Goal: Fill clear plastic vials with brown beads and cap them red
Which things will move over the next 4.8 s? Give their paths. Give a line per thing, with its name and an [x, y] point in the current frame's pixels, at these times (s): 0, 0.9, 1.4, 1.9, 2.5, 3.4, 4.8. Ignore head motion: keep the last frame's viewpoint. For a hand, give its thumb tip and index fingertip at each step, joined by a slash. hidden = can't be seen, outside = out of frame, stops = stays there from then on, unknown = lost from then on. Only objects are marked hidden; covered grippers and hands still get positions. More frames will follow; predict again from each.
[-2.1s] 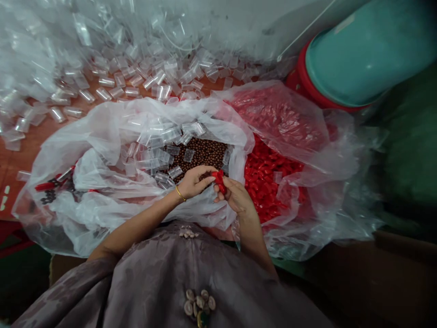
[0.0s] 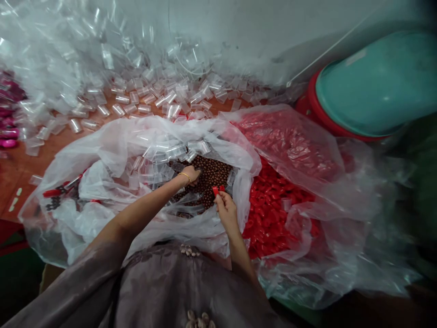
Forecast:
clear plastic vial: hidden [204, 188] [204, 197] [204, 203] [210, 219] hidden [78, 206]
red vial cap: [216, 190] [217, 183] [214, 192] [213, 201] [217, 221] hidden [77, 197]
left hand: [203, 171]/[200, 174] [205, 191]/[208, 186] [209, 202]/[208, 194] [212, 206]/[213, 201] [213, 226]/[211, 220] [95, 186]/[80, 178] [201, 179]/[202, 177]
right hand: [218, 195]/[217, 195] [224, 189]/[221, 175] [221, 195]/[217, 182] [217, 208]/[214, 189] [228, 191]/[213, 187] [219, 198]/[221, 195] [221, 190]/[222, 190]

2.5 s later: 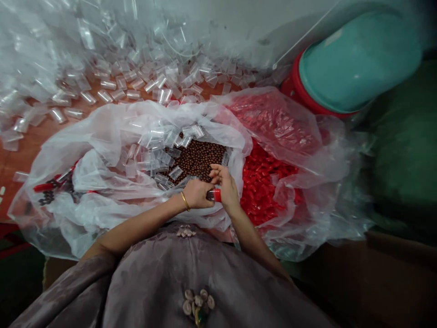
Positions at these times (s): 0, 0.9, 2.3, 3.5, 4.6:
clear plastic vial: [210, 195] hidden [75, 193] stops
red vial cap: [217, 195] hidden [73, 183] stops
clear plastic vial: hidden hidden [199, 159] [201, 177] [212, 191]
red vial cap: hidden [217, 171] [218, 172] [212, 172] [221, 192]
left hand: [213, 201]/[210, 197] [90, 176]/[72, 169] [198, 162]/[198, 160] [204, 181]/[207, 175] [220, 194]/[214, 196]
right hand: [226, 167]/[211, 166] [216, 179]/[217, 176] [218, 170]/[218, 171] [218, 177]/[219, 172] [220, 178]/[221, 175]

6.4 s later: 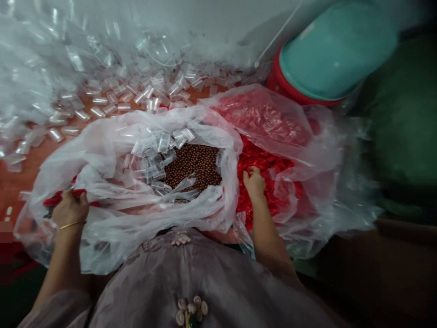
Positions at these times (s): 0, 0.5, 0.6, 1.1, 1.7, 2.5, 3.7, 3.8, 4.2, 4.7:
clear plastic vial: [121, 193] [62, 196] stops
red vial cap: [120, 186] [59, 187] stops
clear plastic vial: hidden hidden [176, 165] [183, 180] [178, 166] [186, 160] [190, 172] [190, 173] [189, 179] [193, 185]
red vial cap: hidden [256, 171] [245, 174] [195, 183] [208, 183] [211, 171] [204, 167] [203, 166] [196, 175] [199, 182]
left hand: [87, 194]/[73, 188] [168, 167]/[167, 163] [172, 168]/[171, 165] [188, 176]/[186, 179] [182, 170]/[180, 169] [193, 168]/[191, 155] [197, 178]/[199, 170] [199, 179]/[199, 173] [199, 184]/[195, 184] [201, 193]/[198, 192]
right hand: [246, 173]/[251, 169] [253, 175]/[256, 169] [238, 174]/[243, 169] [190, 182]/[194, 189] [208, 184]/[205, 183] [204, 172]/[205, 169] unknown

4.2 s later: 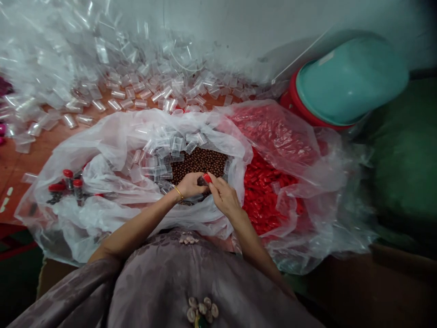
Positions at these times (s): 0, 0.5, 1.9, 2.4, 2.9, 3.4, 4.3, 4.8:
clear plastic vial: [201, 181] [205, 188] hidden [89, 193] stops
red vial cap: [208, 179] [210, 186] [97, 185] [93, 187] stops
clear plastic vial: hidden hidden hidden [206, 179] [198, 181] [193, 171] [205, 172] [202, 183]
red vial cap: hidden hidden hidden hidden hidden hidden [221, 168] [213, 183]
left hand: [210, 188]/[205, 187] [210, 196]/[207, 195] [110, 182]/[97, 172] [208, 190]/[201, 182] [198, 186]/[197, 177] [195, 173]/[189, 172] [208, 178]/[209, 173] [208, 188]/[207, 185]
right hand: [212, 184]/[206, 173] [213, 195]/[208, 179] [203, 191]/[203, 181] [248, 177]/[247, 173] [251, 176]/[250, 176] [267, 186]/[264, 183] [223, 173]/[216, 170] [218, 182]/[212, 178]

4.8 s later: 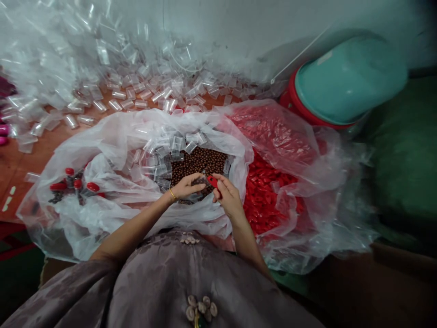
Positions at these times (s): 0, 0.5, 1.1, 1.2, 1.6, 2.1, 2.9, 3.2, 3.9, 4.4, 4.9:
clear plastic vial: [201, 181] [203, 185] [208, 193] [209, 192] [207, 196] [205, 197] [107, 192] [87, 196] stops
red vial cap: [212, 181] [211, 181] [215, 190] [216, 189] [214, 194] [211, 195] [110, 186] [95, 190] stops
red vial cap: hidden hidden hidden hidden hidden hidden hidden hidden [252, 173] [231, 168] [232, 169]
left hand: [208, 186]/[207, 184] [211, 190]/[209, 188] [219, 200]/[213, 200] [220, 199]/[212, 199] [217, 201]/[211, 201] [217, 207]/[210, 204] [122, 191]/[114, 191] [136, 178]/[132, 170] [174, 169]/[173, 168] [192, 162]/[188, 163] [191, 168]/[191, 166]
right hand: [218, 181]/[211, 177] [213, 186]/[208, 177] [218, 195]/[211, 187] [217, 195]/[211, 187] [217, 197]/[209, 188] [235, 176]/[218, 174] [248, 181]/[249, 177] [249, 181]/[252, 179] [248, 182]/[247, 180] [233, 180]/[230, 177] [234, 179]/[231, 178]

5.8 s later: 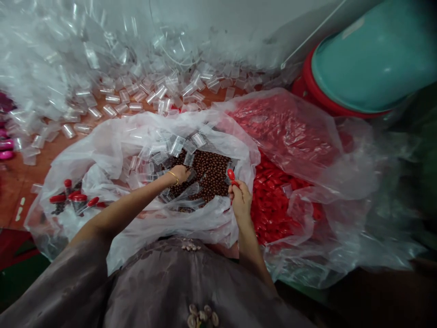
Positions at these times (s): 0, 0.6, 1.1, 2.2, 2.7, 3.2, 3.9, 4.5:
clear plastic vial: [190, 173] [197, 167] [202, 191] [203, 193] [197, 197] [148, 214] [61, 243] hidden
red vial cap: [231, 174] [233, 180] [212, 189] [211, 187] [197, 187] [147, 203] [60, 230] [60, 230]
left hand: [192, 172]/[188, 177] [201, 173]/[200, 167] [204, 196]/[207, 189] [209, 196]/[209, 193] [202, 195]/[200, 188] [84, 198]/[63, 187] [188, 168]/[192, 159] [187, 178]/[183, 179]
right hand: [233, 186]/[230, 184] [233, 183]/[231, 176] [216, 183]/[212, 178] [198, 204]/[213, 181] [191, 203]/[203, 183] [257, 186]/[260, 183] [248, 190]/[250, 187] [241, 188]/[243, 185]

